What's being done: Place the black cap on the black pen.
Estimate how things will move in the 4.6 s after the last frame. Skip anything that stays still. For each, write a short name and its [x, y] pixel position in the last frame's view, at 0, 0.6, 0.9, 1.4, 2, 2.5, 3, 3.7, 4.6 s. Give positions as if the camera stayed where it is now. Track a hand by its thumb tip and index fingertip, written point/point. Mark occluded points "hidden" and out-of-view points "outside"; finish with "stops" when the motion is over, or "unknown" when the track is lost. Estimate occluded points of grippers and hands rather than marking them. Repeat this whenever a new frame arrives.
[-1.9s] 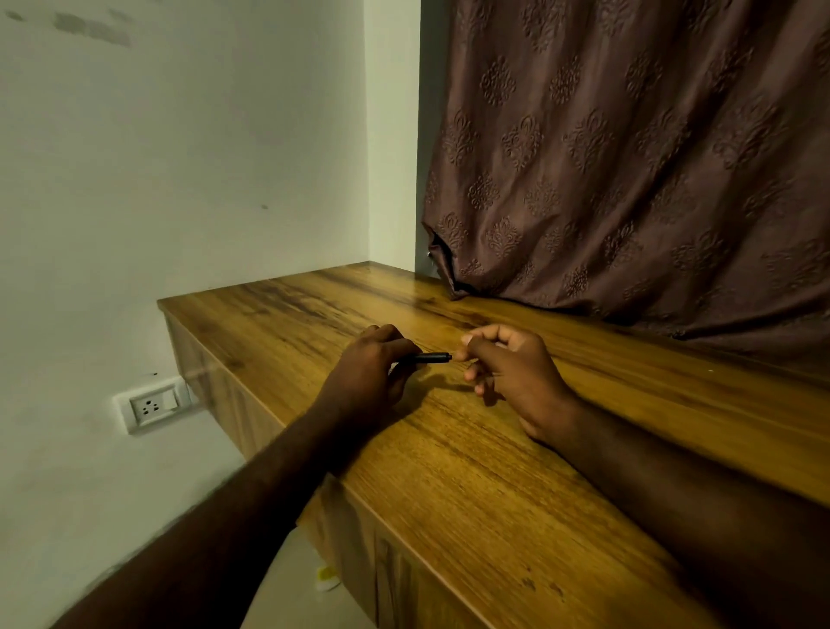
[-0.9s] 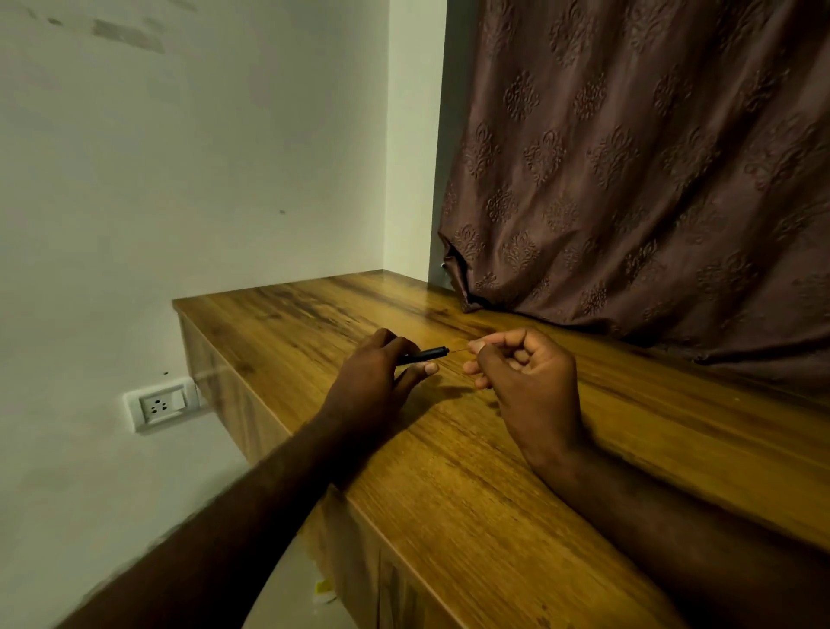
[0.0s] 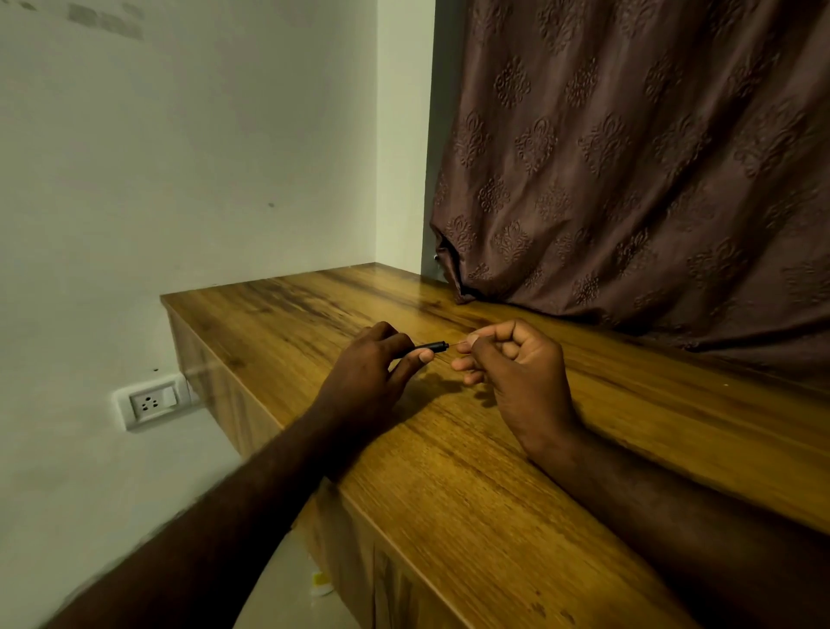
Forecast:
left hand: [428, 350]/[421, 353] [431, 352]/[423, 356] [434, 356]/[426, 357] [435, 356]/[430, 356] [434, 359]/[432, 359] [430, 355]/[425, 360] [416, 360]/[422, 356] [426, 372]/[415, 361] [429, 379]/[418, 365]
right hand: [475, 335]/[470, 340] [459, 349]/[454, 349] [461, 350]/[456, 355] [460, 352]/[453, 351] [466, 350]/[449, 340] [473, 347]/[462, 332] [518, 357]/[515, 366] [479, 375]/[499, 384] [497, 360]/[504, 372]

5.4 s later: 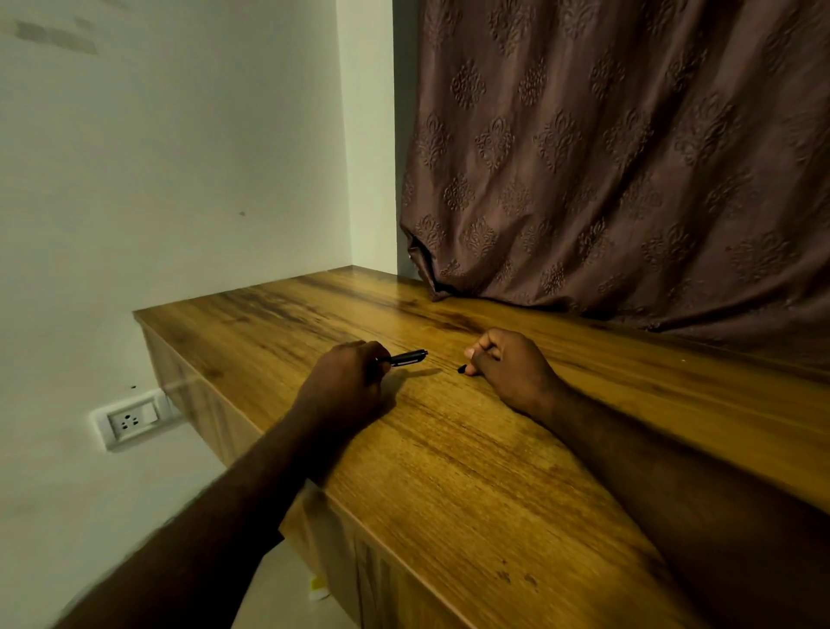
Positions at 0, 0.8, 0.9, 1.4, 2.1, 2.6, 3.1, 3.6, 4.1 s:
right hand: [467, 349]/[470, 360] [461, 351]/[467, 347] [453, 353]/[459, 348] [447, 358]/[443, 351] [447, 359]/[442, 356] [444, 348]/[445, 364] [446, 346]/[442, 359] [477, 362]/[463, 347] [458, 355]/[455, 354]

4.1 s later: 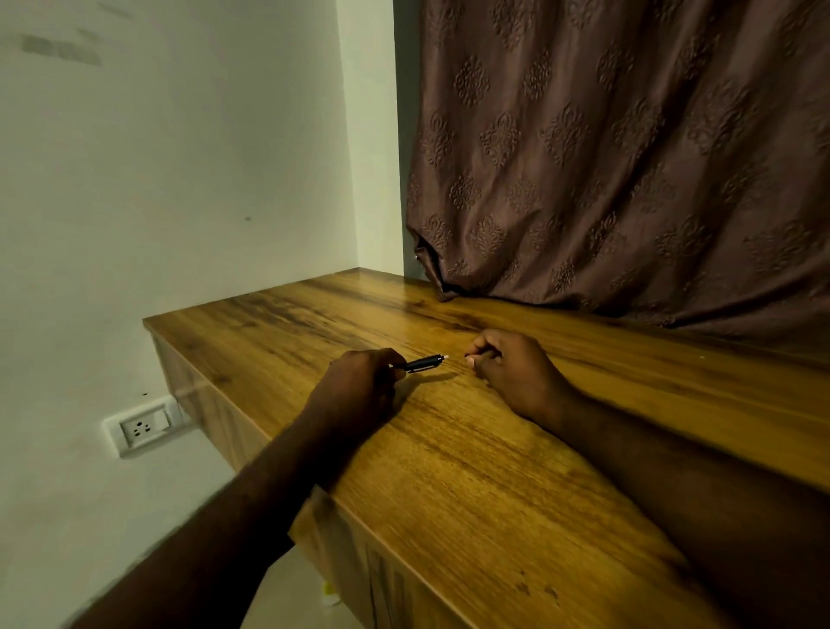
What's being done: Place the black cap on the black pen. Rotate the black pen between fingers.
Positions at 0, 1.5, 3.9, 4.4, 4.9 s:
black pen: [414, 366] [417, 370] hidden hidden [457, 316]
small black pen cap: [471, 357] [450, 366] hidden hidden hidden
left hand: [412, 373]/[410, 364] [413, 385]/[416, 369] [395, 368]/[408, 359] [405, 371]/[412, 358] [405, 372]/[411, 350]
right hand: [468, 357]/[465, 356] [451, 355]/[448, 368] unknown

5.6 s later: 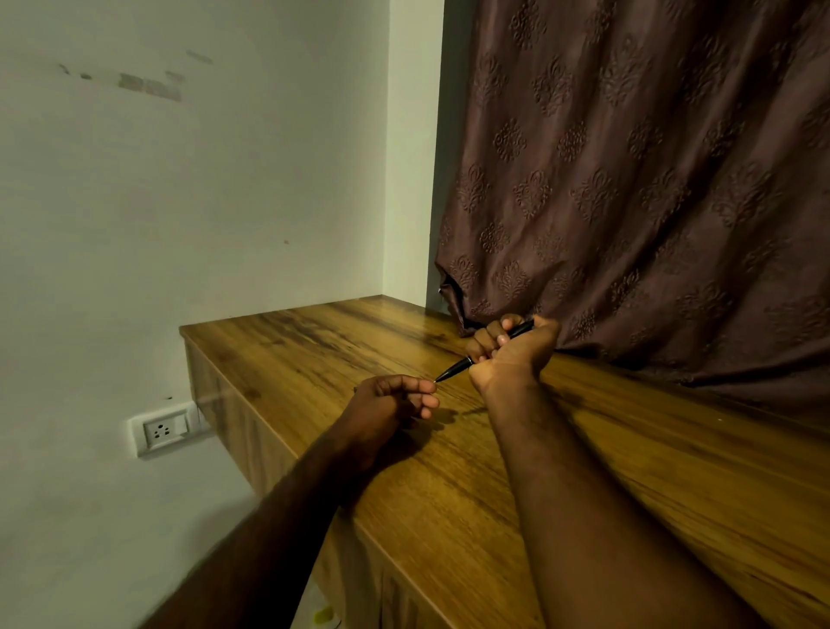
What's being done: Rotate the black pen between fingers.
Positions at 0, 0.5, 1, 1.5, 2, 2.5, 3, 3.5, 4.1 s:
black pen: [484, 353] [482, 354] [480, 352] [469, 343] [474, 344] [478, 348] stops
right hand: [532, 315]/[507, 325] [532, 315]/[506, 325] [520, 306]/[498, 321] [499, 288]/[480, 310] [510, 294]/[487, 312] [519, 303]/[497, 316] [517, 303]/[496, 316] [519, 305]/[496, 318] [527, 305]/[501, 318]

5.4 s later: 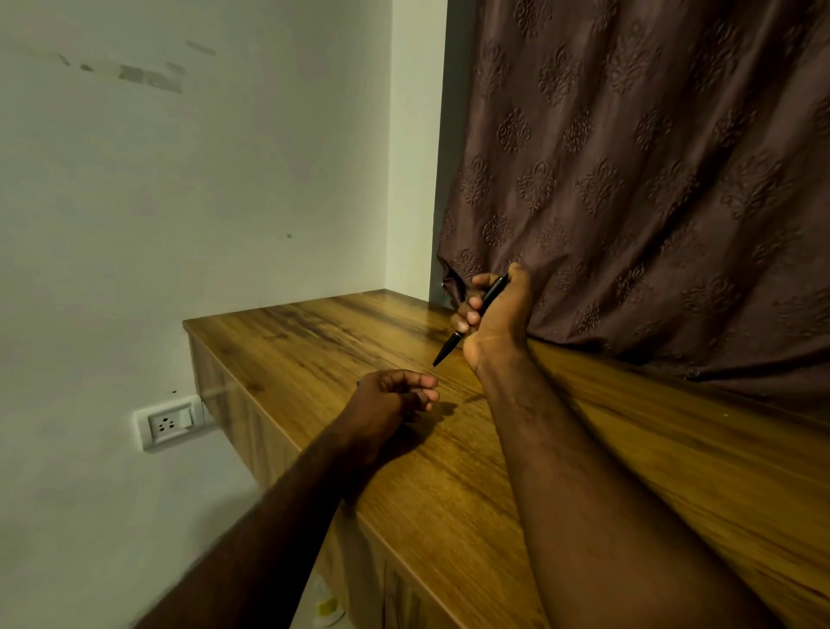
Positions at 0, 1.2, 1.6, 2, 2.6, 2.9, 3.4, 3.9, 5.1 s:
black pen: [472, 319] [464, 321] [447, 326] [465, 304] [456, 308] [454, 308] [458, 301] stops
left hand: [428, 397]/[436, 385] [450, 381]/[437, 369] [425, 368]/[428, 383] [430, 394]/[432, 388] [430, 393]/[432, 388] [429, 384]/[432, 388] [420, 379]/[428, 378] stops
right hand: [504, 270]/[478, 284] [476, 282]/[490, 263] [440, 314]/[465, 274] [455, 288]/[478, 237] [445, 288]/[467, 239] [443, 291]/[465, 241] [454, 282]/[478, 241] stops

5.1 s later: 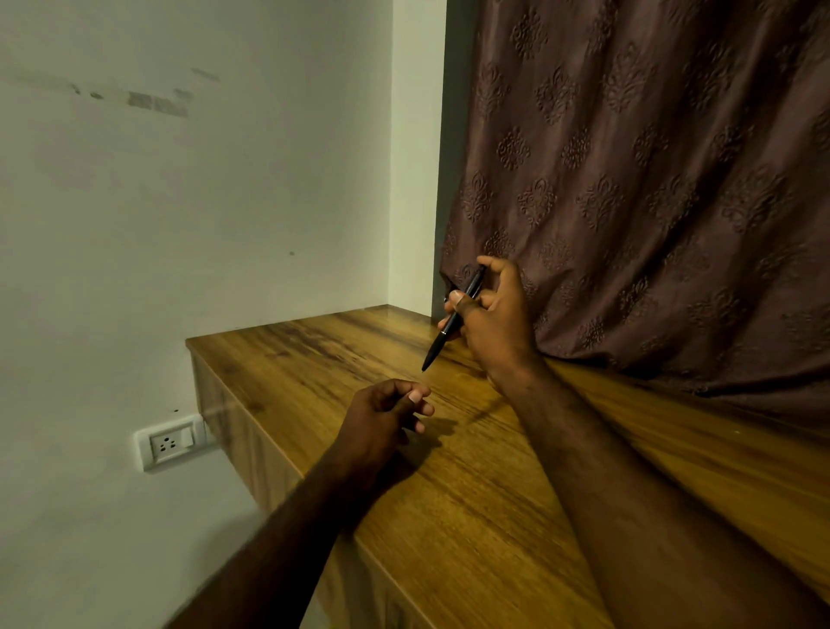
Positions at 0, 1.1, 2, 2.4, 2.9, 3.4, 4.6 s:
black pen: [454, 318] [452, 345] [460, 341] [462, 332] [468, 331] [467, 328] [477, 339]
right hand: [454, 295]/[473, 258] [448, 321]/[478, 294] [453, 323]/[484, 285] [455, 317]/[490, 271] [463, 315]/[492, 275] [466, 311]/[491, 269] [483, 324]/[508, 301]

